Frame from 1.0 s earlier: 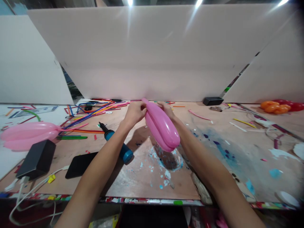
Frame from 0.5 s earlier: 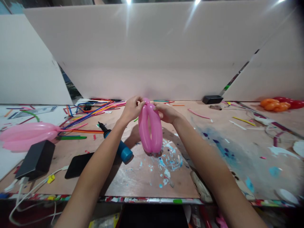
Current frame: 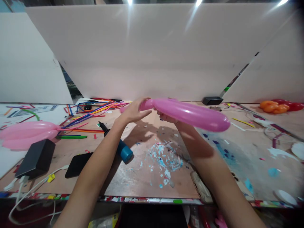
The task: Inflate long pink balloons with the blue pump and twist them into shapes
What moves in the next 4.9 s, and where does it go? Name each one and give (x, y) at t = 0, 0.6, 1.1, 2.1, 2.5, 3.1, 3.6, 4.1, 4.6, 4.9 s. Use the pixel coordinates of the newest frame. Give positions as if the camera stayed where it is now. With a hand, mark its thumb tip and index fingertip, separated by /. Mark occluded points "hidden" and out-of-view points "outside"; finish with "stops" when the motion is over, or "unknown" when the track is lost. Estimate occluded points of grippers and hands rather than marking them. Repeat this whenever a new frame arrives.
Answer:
twisted inflated pink balloon: (183, 113) (136, 55) (109, 81) (119, 90) (119, 90) (120, 82) (110, 82) (113, 85) (125, 82) (124, 78)
left hand: (152, 110)/(151, 99) (143, 86)/(143, 92) (109, 79)/(120, 85) (120, 88)/(124, 94) (119, 85)/(124, 95) (122, 82)/(131, 87) (106, 82)/(121, 86) (111, 83)/(126, 89) (140, 98)/(142, 88) (141, 96)/(140, 88)
right hand: (170, 102)/(158, 108) (138, 117)/(137, 112) (136, 110)/(139, 122) (134, 111)/(140, 122) (135, 110)/(142, 121) (140, 106)/(137, 122) (140, 109)/(138, 121) (139, 108)/(138, 120) (142, 104)/(135, 112) (147, 102)/(143, 113)

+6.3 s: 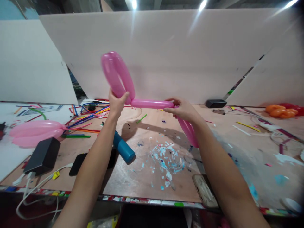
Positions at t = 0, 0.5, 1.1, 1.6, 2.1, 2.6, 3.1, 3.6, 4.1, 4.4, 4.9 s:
twisted inflated pink balloon: (140, 103) (162, 112) (159, 115) (156, 105) (155, 114) (157, 118) (152, 126) (143, 130) (153, 134) (157, 123) (148, 129)
left hand: (129, 94)/(121, 87) (148, 116)/(148, 117) (156, 124)/(155, 120) (146, 113)/(148, 106) (152, 119)/(152, 116) (152, 115)/(155, 97) (154, 115)/(160, 101) (151, 113)/(157, 106) (158, 115)/(162, 110) (155, 111)/(163, 98) (155, 109)/(162, 103)
right hand: (164, 110)/(165, 103) (174, 95)/(178, 94) (172, 96)/(172, 96) (167, 102)/(170, 101) (158, 107)/(159, 107) (159, 104)/(159, 109) (161, 115)/(160, 110) (158, 108)/(154, 106) (162, 105)/(157, 103) (167, 104)/(161, 99) (164, 105)/(157, 101)

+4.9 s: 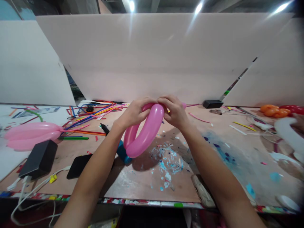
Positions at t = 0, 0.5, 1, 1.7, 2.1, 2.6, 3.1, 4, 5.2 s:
twisted inflated pink balloon: (146, 130) (154, 101) (149, 97) (161, 102) (157, 92) (147, 92) (147, 90) (136, 79) (131, 85)
left hand: (154, 110)/(160, 104) (151, 106)/(154, 93) (149, 102)/(141, 86) (150, 108)/(146, 92) (153, 103)/(156, 101) (152, 102)/(149, 98) (155, 107)/(156, 107) (146, 96)/(145, 102) (142, 102)/(139, 107)
right hand: (162, 106)/(155, 102) (169, 94)/(166, 87) (155, 101)/(151, 93) (161, 104)/(161, 100) (157, 104)/(160, 95) (150, 115)/(150, 107) (154, 104)/(152, 112) (149, 109)/(144, 124) (140, 112)/(145, 125)

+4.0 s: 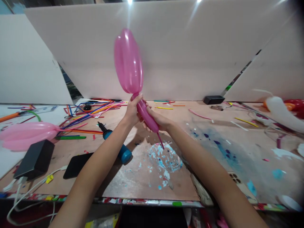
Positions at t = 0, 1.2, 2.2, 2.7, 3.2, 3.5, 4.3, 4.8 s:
twisted inflated pink balloon: (132, 75) (126, 82) (148, 104) (147, 106) (159, 101) (156, 107) (154, 105) (156, 104)
uninflated magenta balloon: hidden hidden hidden hidden hidden hidden (122, 105) (130, 83)
uninflated light pink balloon: hidden hidden hidden hidden (113, 94) (132, 96) (106, 105) (106, 105)
left hand: (143, 92)/(143, 98) (139, 99)/(137, 104) (136, 125)/(135, 121) unknown
right hand: (146, 106)/(142, 122) (137, 109)/(142, 123) (169, 113)/(172, 105) (163, 114)/(164, 110) (172, 110)/(175, 105) (158, 112)/(157, 110) (159, 113)/(157, 111) (161, 103)/(161, 99)

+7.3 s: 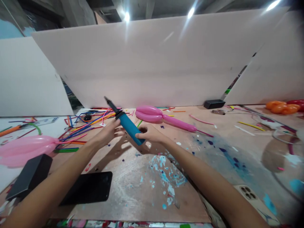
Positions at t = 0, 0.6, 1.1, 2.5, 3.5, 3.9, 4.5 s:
blue hand pump: (128, 125) (147, 143) (150, 147) stops
uninflated magenta balloon: (122, 129) (171, 116) (160, 109) (171, 130) (168, 129) stops
left hand: (123, 123)/(126, 122) (160, 121)/(158, 127) (167, 126)/(165, 132) (162, 125)/(162, 129) stops
right hand: (136, 136)/(136, 136) (169, 96)/(166, 91) (171, 95)/(172, 87) (165, 99)/(163, 95) (166, 95)/(168, 95) stops

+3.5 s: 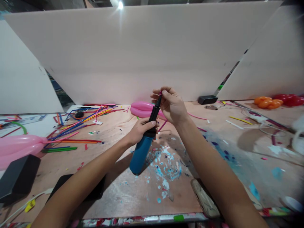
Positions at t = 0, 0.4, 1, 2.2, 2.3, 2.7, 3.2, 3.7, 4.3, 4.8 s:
blue hand pump: (144, 143) (144, 143) (144, 143) (165, 175) (165, 176) (162, 178) (161, 174) (158, 167) (155, 166) (153, 166)
uninflated magenta balloon: (163, 125) (163, 125) (163, 125) (157, 114) (157, 114) (148, 141) (144, 143) (141, 142) (141, 143) (140, 146)
left hand: (158, 122)/(158, 126) (158, 122)/(157, 126) (158, 122)/(157, 126) (157, 120)/(155, 119) (157, 119)/(155, 119) (152, 116)/(152, 114) (154, 112)/(153, 111) (168, 126)/(159, 136) (165, 127)/(158, 135) (161, 126)/(154, 134)
right hand: (161, 89)/(163, 89) (162, 88)/(164, 88) (162, 88)/(163, 89) (159, 115)/(161, 110) (159, 115)/(160, 111) (155, 116)/(155, 113) (156, 111)/(156, 111) (156, 106)/(156, 107) (154, 107)/(154, 108) (152, 107)/(149, 107)

